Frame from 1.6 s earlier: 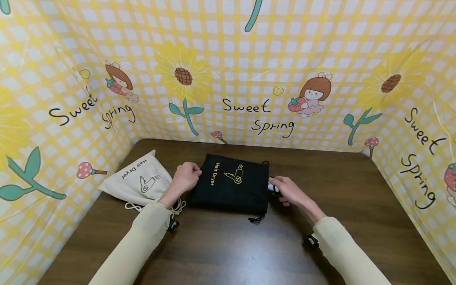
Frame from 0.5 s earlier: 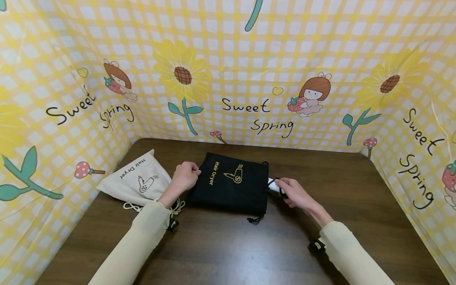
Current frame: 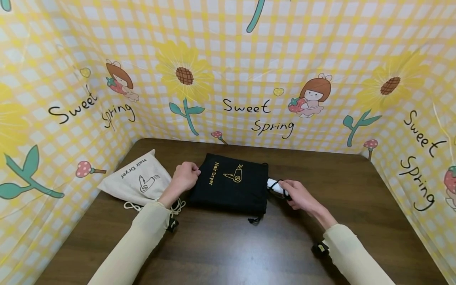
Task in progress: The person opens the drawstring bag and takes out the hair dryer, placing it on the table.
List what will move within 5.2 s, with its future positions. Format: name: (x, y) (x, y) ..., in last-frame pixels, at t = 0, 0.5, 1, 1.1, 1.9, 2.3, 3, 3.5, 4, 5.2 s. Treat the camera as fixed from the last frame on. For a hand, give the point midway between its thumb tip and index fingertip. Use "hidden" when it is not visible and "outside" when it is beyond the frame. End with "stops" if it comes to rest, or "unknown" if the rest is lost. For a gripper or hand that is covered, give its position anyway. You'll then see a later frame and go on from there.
white hair dryer with black cord: (274, 185) (275, 183) (276, 179) (276, 179) (277, 176) (278, 176) (281, 174) (283, 173) (286, 170) (294, 166)
right hand: (270, 184) (274, 184) (279, 182) (279, 182) (284, 184) (286, 184) (291, 184) (294, 184) (299, 183) (308, 180)

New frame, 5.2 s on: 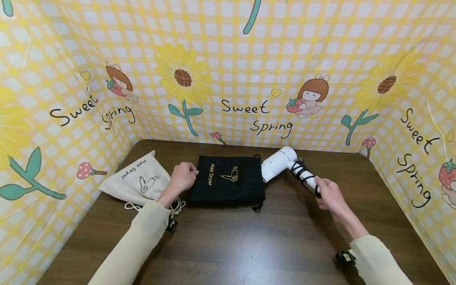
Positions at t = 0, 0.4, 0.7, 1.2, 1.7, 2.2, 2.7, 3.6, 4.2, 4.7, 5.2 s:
white hair dryer with black cord: (293, 166) (296, 165) (299, 163) (303, 162) (308, 162) (314, 164) (319, 163) (329, 164) (335, 165) stops
right hand: (306, 181) (308, 180) (310, 179) (314, 178) (318, 179) (322, 180) (327, 180) (336, 181) (339, 181) (340, 180) (334, 183)

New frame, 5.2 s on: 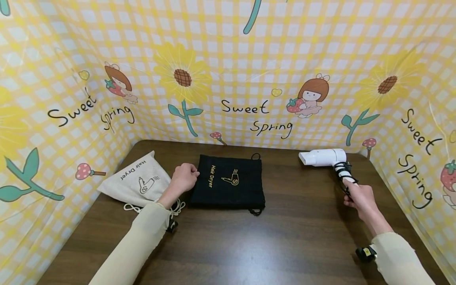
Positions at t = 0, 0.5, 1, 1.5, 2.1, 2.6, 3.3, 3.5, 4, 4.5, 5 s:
black drawstring bag: (228, 183) (228, 183) (228, 183) (229, 183) (229, 183) (229, 183) (229, 183) (229, 183) (230, 184) (233, 185) (237, 187)
left hand: (192, 174) (191, 175) (191, 176) (192, 172) (194, 175) (198, 180) (201, 188) (201, 188) (202, 189) (204, 190) (206, 192)
right hand: (334, 184) (336, 185) (336, 188) (335, 189) (336, 189) (336, 191) (340, 184) (329, 178) (275, 185) (248, 189) (236, 194)

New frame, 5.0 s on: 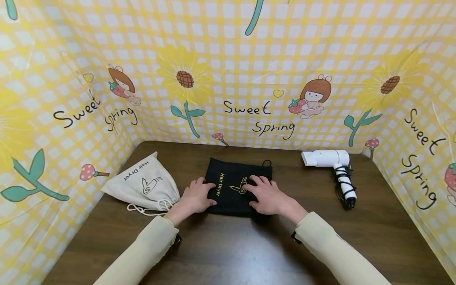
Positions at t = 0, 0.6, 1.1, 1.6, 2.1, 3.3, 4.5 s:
black drawstring bag: (239, 188) (239, 188) (240, 188) (239, 188) (245, 188) (266, 186) (283, 188)
right hand: (238, 194) (238, 197) (240, 194) (238, 195) (242, 196) (264, 197) (277, 199)

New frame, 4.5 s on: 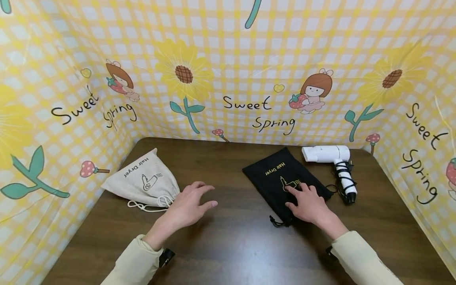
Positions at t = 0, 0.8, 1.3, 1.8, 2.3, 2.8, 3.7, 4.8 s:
left hand: (208, 194) (209, 196) (210, 196) (209, 196) (206, 193) (185, 187) (153, 189) (166, 190)

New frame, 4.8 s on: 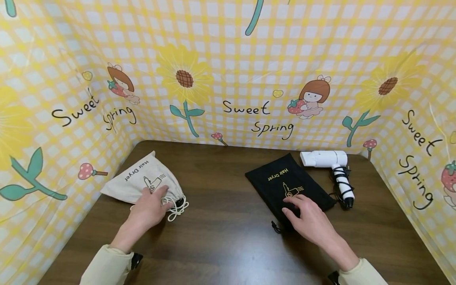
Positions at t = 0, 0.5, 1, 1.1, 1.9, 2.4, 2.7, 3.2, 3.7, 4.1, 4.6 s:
beige drawstring bag: (145, 181) (151, 181) (159, 180) (161, 180) (173, 179) (179, 179) (182, 179) (185, 179) (189, 183) stops
left hand: (164, 193) (171, 194) (178, 194) (179, 195) (189, 197) (193, 201) (195, 201) (194, 206) (184, 206) (184, 211) (190, 211)
right hand: (275, 205) (272, 205) (271, 205) (270, 205) (268, 206) (266, 205) (262, 203) (248, 202) (231, 206) (220, 212) (210, 214)

